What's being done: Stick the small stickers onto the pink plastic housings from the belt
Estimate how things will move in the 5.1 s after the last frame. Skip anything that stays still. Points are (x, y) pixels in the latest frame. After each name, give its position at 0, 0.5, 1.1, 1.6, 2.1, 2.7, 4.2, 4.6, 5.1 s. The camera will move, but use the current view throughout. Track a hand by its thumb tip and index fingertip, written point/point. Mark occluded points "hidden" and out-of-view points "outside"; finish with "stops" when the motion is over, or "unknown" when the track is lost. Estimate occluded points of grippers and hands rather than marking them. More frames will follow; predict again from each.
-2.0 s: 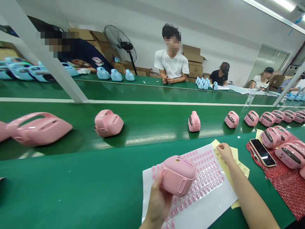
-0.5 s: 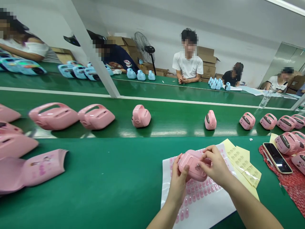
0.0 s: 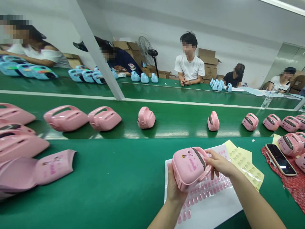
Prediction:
pink plastic housing with handle: (190, 168) (217, 150) (234, 122) (244, 120) stops
pink plastic housing with handle: (213, 122) (213, 122) (213, 122) (209, 125) (202, 143) (194, 165) (193, 163) stops
left hand: (171, 160)/(186, 152) (207, 181)/(201, 161) (199, 187)/(204, 169) (197, 171)/(194, 157) unknown
right hand: (205, 155)/(203, 152) (226, 140)/(226, 131) (233, 118)/(238, 113) (214, 126)/(217, 116) (226, 147)/(227, 147) (236, 147)/(238, 150) (235, 148)/(236, 150) stops

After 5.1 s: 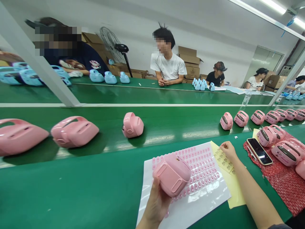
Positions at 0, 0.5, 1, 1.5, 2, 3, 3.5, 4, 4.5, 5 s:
left hand: (156, 172)/(163, 161) (156, 172)/(164, 161) (156, 172)/(164, 161) (158, 172)/(166, 162) (157, 172)/(167, 163) (158, 171)/(166, 159) (164, 172)/(165, 160) (163, 175)/(165, 162) (159, 171)/(163, 162) (153, 172)/(160, 162)
right hand: (220, 147)/(221, 148) (223, 143)/(224, 145) (222, 143)/(223, 145) (222, 144)/(222, 145) (222, 144)/(222, 146) (220, 148)/(222, 151) (201, 154)/(203, 156) (179, 170)/(181, 169) (190, 161)/(186, 159) (200, 150)/(189, 141)

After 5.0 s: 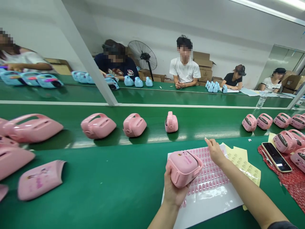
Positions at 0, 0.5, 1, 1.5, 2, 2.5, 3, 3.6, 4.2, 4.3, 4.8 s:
pink plastic housing with handle: (184, 168) (177, 163) (178, 165) (179, 166) (179, 165) (178, 165) (185, 163) (200, 173) stops
left hand: (173, 163)/(178, 156) (166, 164)/(173, 154) (165, 170)/(176, 152) (166, 170)/(177, 155) (165, 169)/(180, 158) (165, 168)/(180, 156) (181, 172)/(174, 154) (201, 189)/(197, 163) (201, 187)/(197, 162) (200, 186)/(197, 162) (200, 184)/(197, 162)
right hand: (212, 148)/(203, 139) (215, 151)/(208, 143) (192, 160)/(199, 144) (194, 159)/(198, 146) (187, 184)/(179, 161) (210, 149)/(207, 133) (209, 147)/(212, 131) (205, 169)/(198, 144) (204, 166)/(200, 147) (204, 165)/(200, 147) (206, 164)/(205, 145)

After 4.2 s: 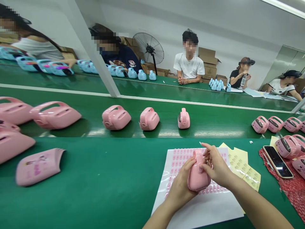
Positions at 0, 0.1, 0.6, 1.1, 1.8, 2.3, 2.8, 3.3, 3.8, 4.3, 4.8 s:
pink plastic housing with handle: (199, 172) (199, 172) (199, 172) (198, 172) (198, 173) (197, 171) (197, 172) (198, 173) (220, 120) (225, 120) (225, 120)
pink plastic housing with handle: (183, 119) (183, 119) (183, 119) (183, 119) (183, 119) (183, 119) (183, 119) (183, 119) (183, 119) (189, 114) (191, 159)
left hand: (198, 186)/(196, 161) (197, 185)/(195, 161) (197, 183)/(196, 161) (197, 184)/(195, 161) (198, 185)/(196, 162) (195, 184)/(194, 160) (194, 183)/(193, 160) (194, 187)/(186, 157) unknown
right hand: (203, 166)/(200, 146) (203, 165)/(200, 146) (205, 164)/(205, 145) (196, 160)/(202, 140) (199, 170)/(201, 143) (198, 168)/(199, 146) (197, 171)/(200, 145) (203, 151)/(205, 138) (225, 117)/(230, 109) (194, 119)/(201, 109) (199, 149)/(202, 142)

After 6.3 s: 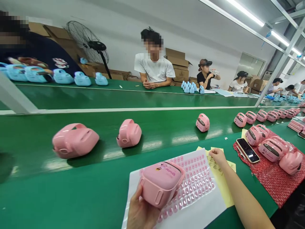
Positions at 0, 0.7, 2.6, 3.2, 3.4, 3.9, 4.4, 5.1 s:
pink plastic housing with handle: (161, 182) (161, 182) (155, 188) (150, 184) (143, 186) (144, 188) (144, 189) (140, 184)
left hand: (150, 184)/(153, 169) (151, 181)/(154, 169) (149, 185)/(152, 177) (141, 185)/(146, 172) (124, 192)/(144, 172) (123, 195)/(149, 170) (123, 195)/(150, 172) (128, 189)/(131, 173)
right hand: (210, 153)/(210, 155) (212, 153)/(214, 156) (175, 175)/(173, 177) (183, 162)/(179, 152) (168, 170)/(176, 155) (160, 176)/(171, 158) (166, 182)/(162, 169) (186, 158)/(178, 144)

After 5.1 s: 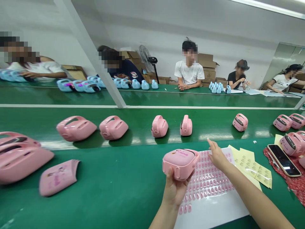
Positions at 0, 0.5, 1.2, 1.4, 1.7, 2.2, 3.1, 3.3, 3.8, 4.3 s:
pink plastic housing with handle: (180, 163) (194, 164) (205, 176) (206, 176) (206, 177) (207, 180) (217, 128) (220, 124) stops
pink plastic housing with handle: (186, 126) (186, 126) (186, 126) (186, 126) (186, 126) (186, 126) (186, 126) (186, 126) (190, 124) (191, 166)
left hand: (173, 165)/(173, 154) (201, 177)/(183, 153) (209, 190)/(202, 162) (208, 190)/(202, 163) (209, 190)/(203, 163) (209, 190)/(205, 163) (205, 183)/(207, 171) (204, 183)/(207, 172) (203, 175)/(203, 166) (174, 175)/(182, 161)
right hand: (213, 152)/(206, 138) (210, 148)/(214, 132) (210, 170)/(200, 144) (210, 170)/(198, 144) (212, 170)/(196, 146) (211, 171)/(196, 149) (221, 125)/(227, 118) (224, 122)/(230, 115) (193, 126)/(199, 118) (213, 160)/(214, 150)

